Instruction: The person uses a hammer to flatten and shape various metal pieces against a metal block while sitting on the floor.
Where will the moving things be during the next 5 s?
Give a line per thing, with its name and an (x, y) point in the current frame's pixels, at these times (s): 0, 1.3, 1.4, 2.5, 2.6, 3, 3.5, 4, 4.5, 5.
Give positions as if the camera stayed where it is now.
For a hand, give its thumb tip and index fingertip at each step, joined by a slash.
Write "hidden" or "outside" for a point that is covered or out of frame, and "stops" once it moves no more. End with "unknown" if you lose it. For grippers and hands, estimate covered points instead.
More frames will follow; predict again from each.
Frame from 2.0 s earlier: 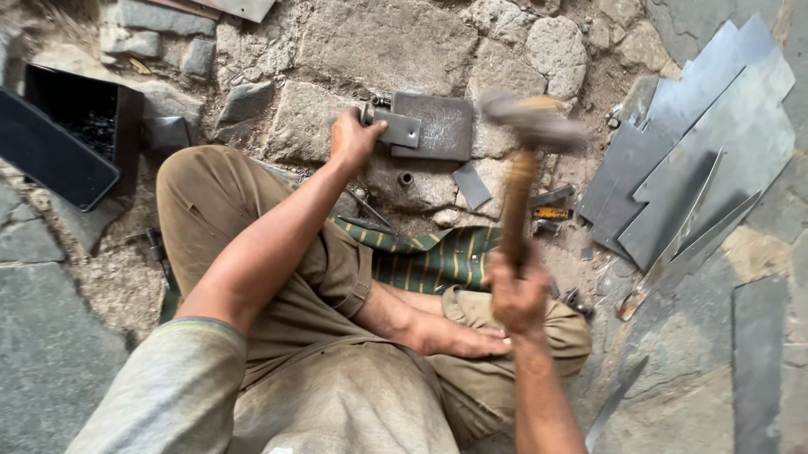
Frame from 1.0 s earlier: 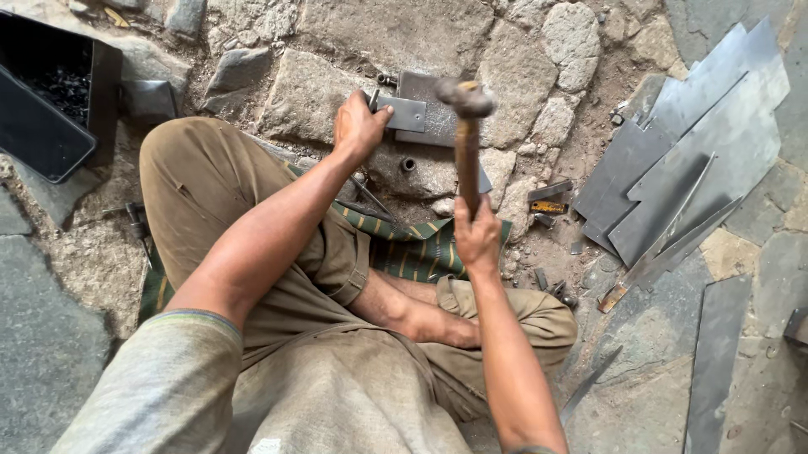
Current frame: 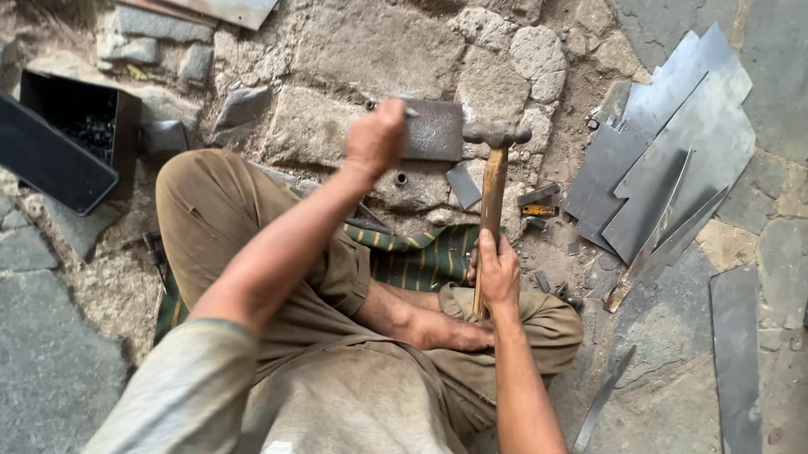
ball-peen hammer with wooden handle: (492, 202) (492, 217) (494, 219) (517, 198) (527, 194) (446, 174) (454, 169) (453, 266) (450, 282) (448, 271)
small metal plate with punched holes: (408, 112) (401, 139) (402, 141) (397, 131) (400, 128) (396, 131) (397, 128) (405, 159) (412, 169) (412, 169)
dark metal punch: hidden (370, 123) (372, 122) hidden hidden (371, 116) (372, 112) (403, 124) (393, 113) (412, 150)
left hand: (401, 111)/(393, 115) (390, 142)/(372, 137) (391, 142)/(375, 138) (381, 134)/(393, 132) (370, 132)/(387, 126) (390, 136)/(371, 132) (388, 136)/(368, 123) (407, 136)/(408, 129) (400, 126)/(402, 112) (422, 154)/(412, 144)
right hand: (486, 236)/(476, 248) (480, 256)/(476, 262) (479, 255)/(474, 262) (490, 240)/(486, 235) (498, 243)/(494, 235) (452, 204)/(457, 212) (449, 207)/(455, 213) (453, 276)/(448, 286) (425, 195)/(445, 179) (435, 268)/(441, 253)

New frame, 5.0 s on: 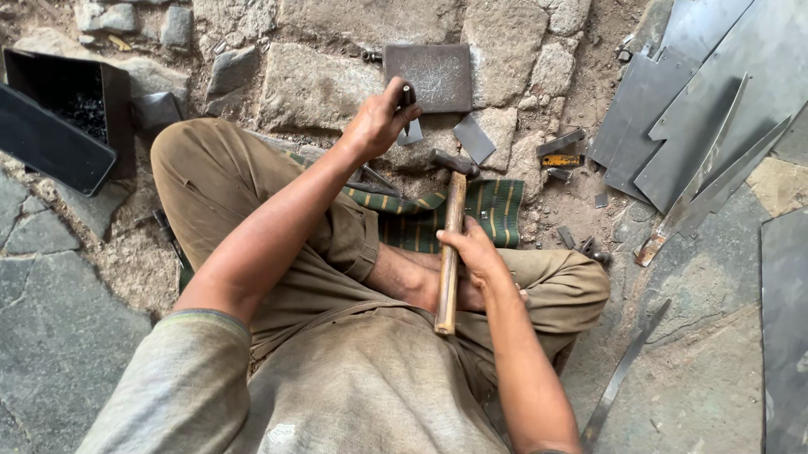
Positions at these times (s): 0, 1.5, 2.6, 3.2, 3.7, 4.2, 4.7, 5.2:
ball-peen hammer with wooden handle: (452, 233) (514, 161) (457, 189) (446, 242) (446, 242) (446, 242) (446, 242) (501, 200)
small metal plate with punched holes: (409, 129) (387, 87) (370, 74) (306, 51) stops
small plain metal plate: (475, 139) (475, 139) (475, 139) (454, 139) (439, 114) (404, 104) (406, 116) (406, 116)
dark metal punch: (407, 103) (350, 78) (339, 71) (389, 129) (381, 115) (383, 89) (397, 97) (416, 98)
left hand: (417, 107)/(406, 96) (370, 86)/(354, 87) (359, 73)/(340, 74) (404, 144)/(391, 114) (391, 129)/(378, 110) (389, 86)/(379, 76) (403, 100)/(396, 93) (427, 109)/(418, 102)
right hand: (439, 231)/(447, 215) (493, 208)/(519, 173) (458, 188)/(453, 209) (458, 154)/(477, 147) (442, 140)/(445, 137) (410, 131)/(415, 128) (436, 155)/(460, 146) (490, 246)/(503, 225)

